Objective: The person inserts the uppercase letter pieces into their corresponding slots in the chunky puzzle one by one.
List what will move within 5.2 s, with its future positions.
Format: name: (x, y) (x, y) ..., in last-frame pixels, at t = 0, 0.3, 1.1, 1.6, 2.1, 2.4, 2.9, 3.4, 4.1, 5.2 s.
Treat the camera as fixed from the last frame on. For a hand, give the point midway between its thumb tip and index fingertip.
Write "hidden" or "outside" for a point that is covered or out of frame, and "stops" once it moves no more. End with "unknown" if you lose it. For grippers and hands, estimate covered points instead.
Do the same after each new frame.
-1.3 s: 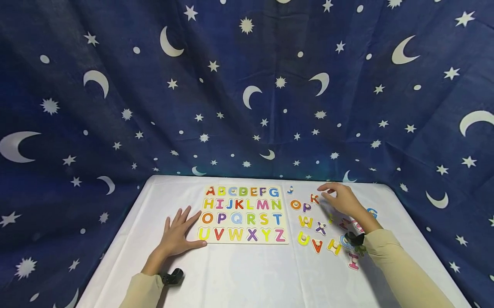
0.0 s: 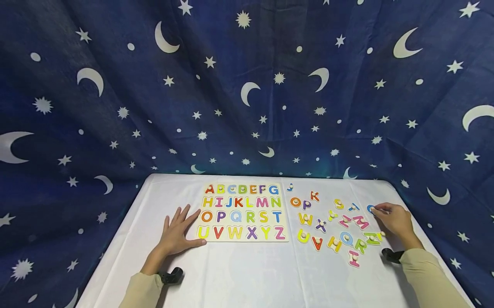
blue letter G piece: (372, 210) (372, 209) (367, 203) (330, 186) (290, 186) (277, 188) stops
right hand: (380, 211) (379, 211) (373, 204) (333, 187) (293, 187) (280, 189) (274, 190) (275, 189) (304, 188) (338, 245)

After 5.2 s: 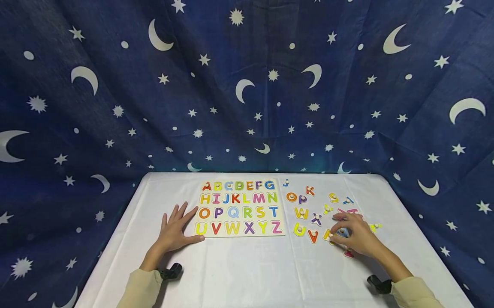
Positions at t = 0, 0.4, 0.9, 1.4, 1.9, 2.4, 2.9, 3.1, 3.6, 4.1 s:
yellow letter H piece: (330, 236) (328, 235) (329, 233) (304, 210) (262, 198) (225, 196) (207, 199) (204, 199) stops
right hand: (333, 238) (333, 239) (333, 235) (309, 213) (265, 199) (226, 197) (209, 199) (206, 199) stops

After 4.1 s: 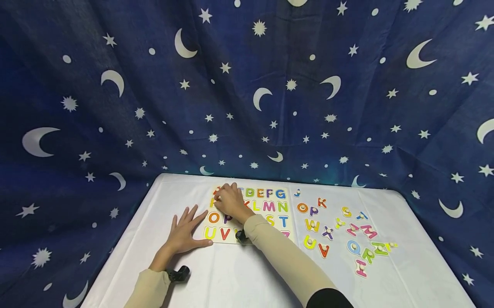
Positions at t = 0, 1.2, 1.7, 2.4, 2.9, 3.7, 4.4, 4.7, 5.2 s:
pink letter I piece: (360, 269) (360, 269) (360, 269) (360, 269) (362, 267) (358, 251) (297, 200) (260, 195) (228, 204)
right hand: (215, 202) (270, 198) (309, 198) (352, 232) (364, 270) (362, 254) (298, 204) (261, 198) (229, 204)

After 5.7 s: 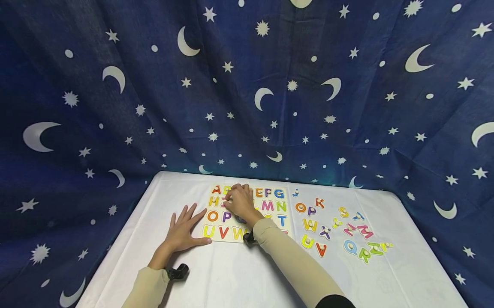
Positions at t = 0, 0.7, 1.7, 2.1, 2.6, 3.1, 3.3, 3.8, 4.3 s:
blue letter J piece: (296, 193) (296, 193) (296, 193) (296, 193) (286, 190) (256, 193) (246, 195) (235, 204) (235, 203)
right hand: (225, 203) (251, 192) (300, 193) (299, 193) (290, 189) (258, 193) (247, 196) (237, 205) (237, 205)

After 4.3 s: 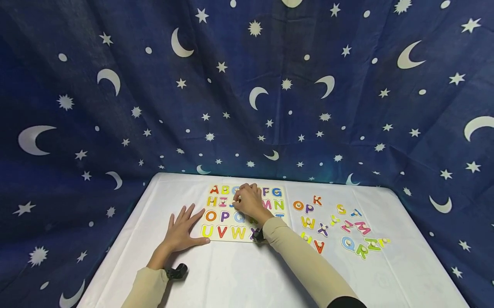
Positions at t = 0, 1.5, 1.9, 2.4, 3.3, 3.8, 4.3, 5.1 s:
red-orange letter K piece: (317, 201) (317, 201) (317, 201) (317, 201) (317, 198) (314, 196) (269, 196) (242, 203)
right hand: (235, 204) (319, 208) (329, 211) (349, 213) (318, 199) (315, 196) (269, 197) (241, 203)

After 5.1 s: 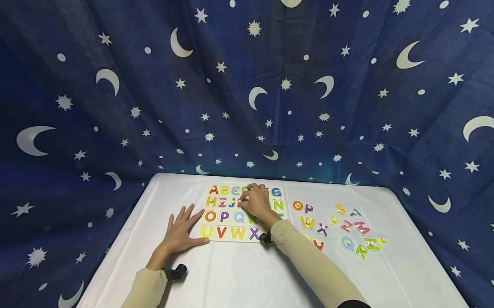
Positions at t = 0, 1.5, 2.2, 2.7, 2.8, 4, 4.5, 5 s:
right hand: (241, 203) (286, 200) (334, 218) (336, 220) (336, 220) (377, 227) (388, 241) (385, 236)

